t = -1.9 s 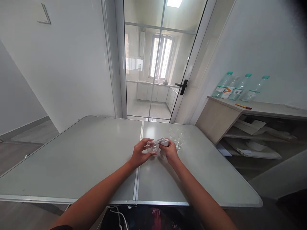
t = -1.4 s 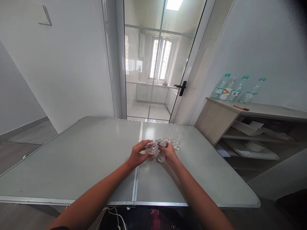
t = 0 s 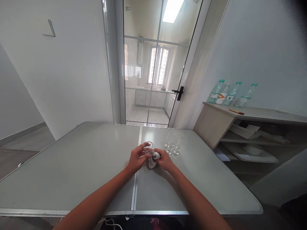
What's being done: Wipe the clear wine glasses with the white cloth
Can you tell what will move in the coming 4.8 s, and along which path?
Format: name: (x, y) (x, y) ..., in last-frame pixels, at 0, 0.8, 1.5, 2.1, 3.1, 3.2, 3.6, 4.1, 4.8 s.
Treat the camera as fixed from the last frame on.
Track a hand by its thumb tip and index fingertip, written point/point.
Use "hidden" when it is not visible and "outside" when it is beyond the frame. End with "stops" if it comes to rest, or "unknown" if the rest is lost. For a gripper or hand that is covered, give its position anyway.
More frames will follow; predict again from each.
white cloth: (153, 159) hidden hidden (171, 167) (178, 169) (179, 178) (173, 179) (173, 180) (171, 176)
clear wine glass: (149, 150) (148, 150) (151, 152) (171, 154) (177, 154) stops
left hand: (151, 155)/(149, 144) (151, 153)/(147, 143) (153, 155)/(150, 144) (150, 151)/(150, 156) (152, 155)/(145, 164) (153, 159)/(146, 167) (153, 165)/(148, 171) (153, 165)/(148, 171) (153, 165)/(151, 167)
right hand: (153, 159)/(150, 155) (156, 168)/(144, 160) (156, 169)/(152, 165) (175, 171)/(170, 167) (181, 176)/(175, 167) (177, 180)/(172, 175) (173, 185)/(167, 182) (173, 185)/(168, 182) (172, 177)/(171, 178)

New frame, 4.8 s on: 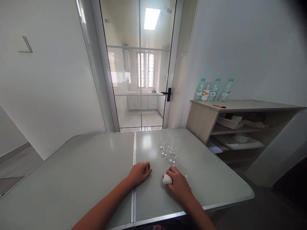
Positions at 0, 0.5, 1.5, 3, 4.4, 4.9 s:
white cloth: (168, 180) (176, 171) (161, 171) (138, 162) (178, 157) (153, 161)
clear wine glass: (172, 156) (172, 156) (158, 156) (125, 149) stops
clear wine glass: (164, 149) (164, 149) (138, 146) (111, 150) stops
clear wine glass: (162, 142) (162, 142) (162, 142) (162, 142) (163, 141) (127, 148)
clear wine glass: (173, 149) (173, 149) (173, 149) (173, 149) (173, 150) (149, 150)
left hand: (150, 171)/(148, 173) (162, 166)/(164, 158) (144, 151)/(144, 146) (115, 165)/(118, 158) (166, 143)/(161, 136) (132, 152)/(124, 144)
right hand: (169, 180)/(168, 182) (181, 175)/(171, 161) (164, 172)/(155, 164) (143, 163)/(133, 163) (172, 154)/(174, 156) unknown

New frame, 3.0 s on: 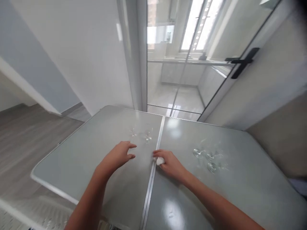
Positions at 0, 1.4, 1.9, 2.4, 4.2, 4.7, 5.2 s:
white cloth: (160, 161) (220, 175) (180, 165) (145, 156) hidden hidden (153, 163)
clear wine glass: (199, 149) (204, 146) (150, 142) (127, 143) (128, 147) stops
clear wine glass: (214, 163) (216, 165) (178, 150) (145, 138) (142, 145) stops
clear wine glass: (213, 153) (213, 153) (213, 153) (213, 153) hidden hidden (167, 151)
left hand: (134, 155)/(139, 147) (209, 153)/(203, 139) (155, 150)/(147, 136) (130, 148)/(123, 138) (134, 169)/(137, 167) (136, 171)/(139, 170) (142, 195)/(140, 203)
right hand: (165, 164)/(154, 159) (212, 167)/(212, 168) unknown

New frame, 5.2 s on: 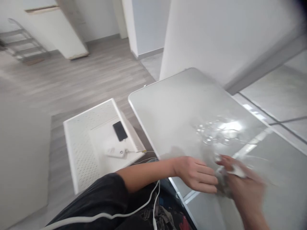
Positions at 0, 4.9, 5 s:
white cloth: (237, 172) (245, 187) (240, 193)
clear wine glass: (235, 164) (209, 136) (209, 136)
left hand: (213, 189)/(204, 189) (147, 116)/(143, 110) (179, 126)/(172, 116)
right hand: (225, 165)/(220, 160) (268, 204)/(266, 188) (251, 206)/(250, 193)

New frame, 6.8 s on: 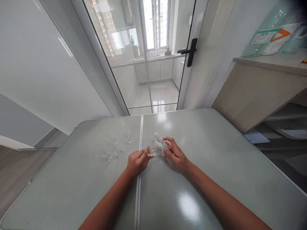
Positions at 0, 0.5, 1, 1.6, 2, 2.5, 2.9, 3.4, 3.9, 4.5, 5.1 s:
white cloth: (161, 145) (158, 154) (160, 153) (161, 154) (163, 156) (164, 151) (162, 152) (168, 149) (164, 153) (162, 155) (163, 157)
clear wine glass: (155, 152) (156, 155) (158, 154) (157, 154) (159, 157) (158, 152) (157, 153) (159, 154) (160, 159) stops
left hand: (150, 156)/(151, 148) (151, 161)/(155, 153) (154, 161)/(155, 153) (153, 159)/(154, 152) (158, 161)/(158, 158) (152, 157)/(154, 150) (152, 157)/(153, 150) (155, 160)/(156, 152) (156, 163)/(153, 159) (157, 164)/(152, 160) (157, 164)/(152, 162)
right hand: (164, 151)/(161, 142) (162, 154)/(155, 147) (166, 144)/(160, 140) (166, 143)/(161, 138) (166, 145)/(161, 137) (169, 140)/(165, 135) (168, 141)/(163, 136) (172, 141)/(169, 133) (169, 145)/(164, 146) (168, 144)/(164, 149) (169, 144)/(163, 149)

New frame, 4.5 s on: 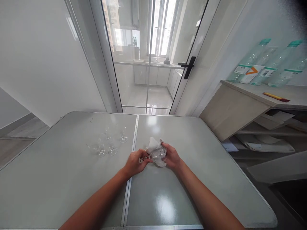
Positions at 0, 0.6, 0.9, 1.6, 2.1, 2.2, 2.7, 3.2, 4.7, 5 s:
white cloth: (157, 152) (158, 154) (155, 158) (149, 143) (156, 150) (159, 145) (149, 150) (149, 152) (163, 145) (162, 145)
clear wine glass: (153, 155) (155, 156) (152, 157) (145, 145) (154, 152) (152, 150) (145, 142) (143, 146) (146, 149) (148, 151)
left hand: (151, 160)/(147, 157) (151, 161)/(147, 158) (149, 160)/(145, 159) (143, 149)/(140, 153) (151, 157)/(147, 160) (151, 155)/(148, 154) (144, 148)/(144, 138) (145, 150)/(143, 138) (150, 156)/(146, 143) (151, 159)/(147, 145)
right hand: (164, 143)/(159, 147) (164, 143)/(158, 147) (164, 157)/(158, 158) (152, 154)/(148, 141) (163, 142)/(157, 143) (168, 139)/(162, 139) (149, 155)/(142, 149) (148, 154)/(146, 153) (157, 147)/(159, 145) (155, 148)/(158, 147)

